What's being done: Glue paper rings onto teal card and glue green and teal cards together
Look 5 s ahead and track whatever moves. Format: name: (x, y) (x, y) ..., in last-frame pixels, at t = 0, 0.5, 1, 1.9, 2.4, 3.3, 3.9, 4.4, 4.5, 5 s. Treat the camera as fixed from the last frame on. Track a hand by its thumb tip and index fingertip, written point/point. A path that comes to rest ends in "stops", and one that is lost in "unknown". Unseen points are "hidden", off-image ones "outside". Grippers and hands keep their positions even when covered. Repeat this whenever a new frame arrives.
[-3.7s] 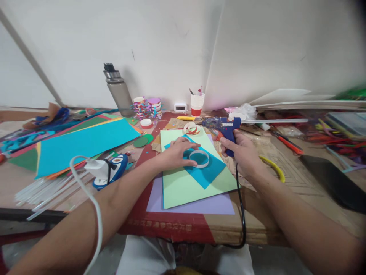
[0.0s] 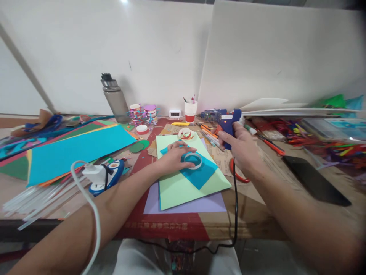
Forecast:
blue hot glue gun: (226, 123) (235, 121) (216, 145) (204, 152) stops
left hand: (195, 166)/(197, 152) (196, 167)/(197, 152) (195, 168)/(196, 143) stops
right hand: (219, 132)/(222, 131) (229, 132)/(231, 129) (218, 153)/(214, 147) (207, 160)/(206, 157) (209, 157)/(211, 158) (206, 160)/(208, 160) (214, 158)/(211, 155) (211, 159)/(209, 156) (211, 159)/(210, 156) (208, 159)/(208, 157)

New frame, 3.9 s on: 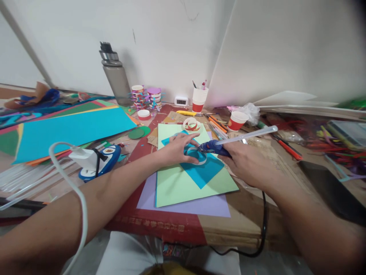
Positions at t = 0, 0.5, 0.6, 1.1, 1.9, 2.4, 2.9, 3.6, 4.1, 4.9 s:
blue hot glue gun: (213, 147) (210, 148) (210, 148) (210, 147) (213, 145) (211, 145) (211, 145) (213, 146) (217, 143) (223, 137)
left hand: (199, 164)/(202, 135) (199, 164)/(202, 136) (199, 164)/(202, 136) (199, 164)/(202, 135) (198, 165)/(202, 136) (199, 164)/(201, 134) (200, 165)/(201, 134) (199, 164)/(202, 135) (199, 158)/(201, 135) (177, 136)/(179, 134)
right hand: (221, 155)/(218, 151) (218, 155)/(216, 151) (217, 155)/(216, 152) (214, 155)/(213, 153) (213, 157)/(210, 150) (212, 155)/(210, 145) (213, 154)/(210, 147) (218, 155)/(217, 153) (220, 152)/(219, 143) (226, 147)/(222, 142)

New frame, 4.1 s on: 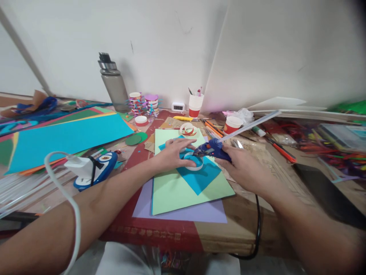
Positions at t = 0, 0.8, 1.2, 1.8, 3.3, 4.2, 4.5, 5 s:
blue hot glue gun: (213, 148) (218, 143) (223, 136) (221, 139) (214, 145) (209, 145) (203, 145) (199, 147)
small teal card: (192, 165) (187, 160) (186, 164) (189, 166) (182, 165) stops
white paper ring: (193, 162) (193, 162) (195, 162) (196, 163) (187, 153) stops
white paper ring: hidden (176, 150) (170, 158) (170, 162) (179, 174) stops
left hand: (196, 164)/(198, 141) (173, 143)/(176, 140) (178, 144)/(178, 146) (183, 159)/(180, 151) (185, 157)/(188, 141) (187, 159)/(189, 141) (187, 159)/(189, 140) (187, 159)/(188, 135)
right hand: (216, 158)/(215, 148) (221, 153)/(218, 148) (226, 148)/(223, 140) (223, 150)/(222, 155) (214, 155)/(211, 149) (209, 153)/(207, 146) (206, 153)/(204, 149) (202, 155)/(201, 153)

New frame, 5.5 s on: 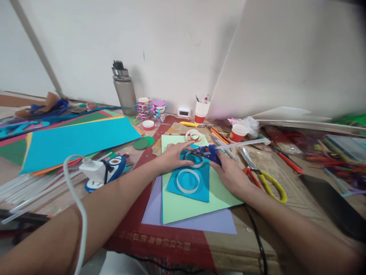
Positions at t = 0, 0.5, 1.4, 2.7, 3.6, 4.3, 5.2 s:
blue hot glue gun: (208, 154) (207, 154) (211, 154) (207, 154) (213, 152) (212, 153) (220, 150)
small teal card: (190, 173) (190, 173) (190, 173) (190, 173) (190, 173) (190, 172) (202, 170)
white paper ring: (188, 180) (188, 180) (188, 180) (188, 180) (188, 180) (188, 180) (215, 182)
left hand: (194, 165)/(195, 142) (194, 165)/(195, 142) (195, 165)/(197, 140) (194, 165)/(196, 141) (184, 152)/(187, 147) (185, 155)/(186, 154) (188, 168)/(196, 145)
right hand: (211, 162)/(210, 158) (209, 162)/(208, 159) (214, 162)/(213, 160) (210, 161)/(210, 158) (214, 161)/(214, 160) (214, 161)/(213, 166) (223, 159)/(220, 156)

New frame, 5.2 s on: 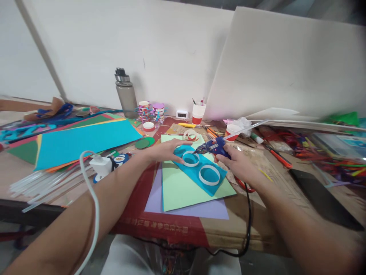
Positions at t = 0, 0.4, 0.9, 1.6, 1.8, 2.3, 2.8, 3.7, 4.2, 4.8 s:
blue hot glue gun: (214, 147) (214, 150) (214, 151) (206, 154) (202, 154) (205, 154) (203, 154) (202, 154) (206, 155) (211, 154)
white paper ring: (209, 175) (211, 174) (213, 165) stops
left hand: (185, 163)/(193, 144) (187, 165)/(196, 145) (190, 171)/(196, 144) (191, 169)/(194, 146) (191, 169)/(193, 145) (191, 169)/(195, 146) (191, 169)/(194, 146) (192, 169)/(193, 146) (192, 169)/(195, 146) (186, 172)/(188, 145)
right hand: (217, 155)/(215, 153) (215, 158)/(214, 153) (216, 159)/(213, 153) (209, 161)/(209, 160) (206, 161)/(206, 159) (209, 161)/(210, 161) (207, 161)/(208, 160) (205, 161)/(205, 161) (211, 162)/(212, 162) (214, 161)/(213, 155)

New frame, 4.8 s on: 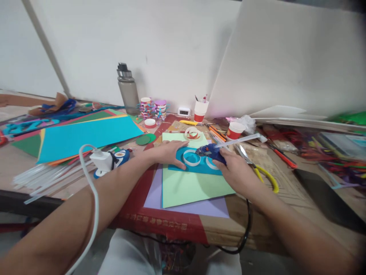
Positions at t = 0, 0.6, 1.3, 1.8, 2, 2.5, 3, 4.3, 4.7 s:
blue hot glue gun: (212, 152) (212, 147) (212, 148) (203, 152) (204, 152) (207, 151) (209, 149) (217, 143) (218, 144)
white paper ring: (214, 162) (209, 157) (211, 157) hidden hidden hidden hidden (212, 153) (212, 153)
light green card with teal backing: (195, 170) (188, 171) stops
red and white paper ring pile: (192, 134) (183, 133) stops
left hand: (186, 170)/(189, 143) (191, 160)/(189, 143) (194, 164)/(193, 142) (196, 164)/(194, 141) (197, 164)/(195, 141) (196, 164)/(194, 141) (195, 168)/(195, 139) (181, 159)/(180, 148) (184, 162)/(180, 151)
right hand: (215, 159)/(214, 153) (215, 157)/(213, 152) (215, 156)/(214, 151) (207, 160)/(207, 158) (209, 159)/(209, 158) (210, 159)/(209, 156) (211, 157)/(211, 155) (218, 152)/(217, 146) (217, 153)/(216, 147)

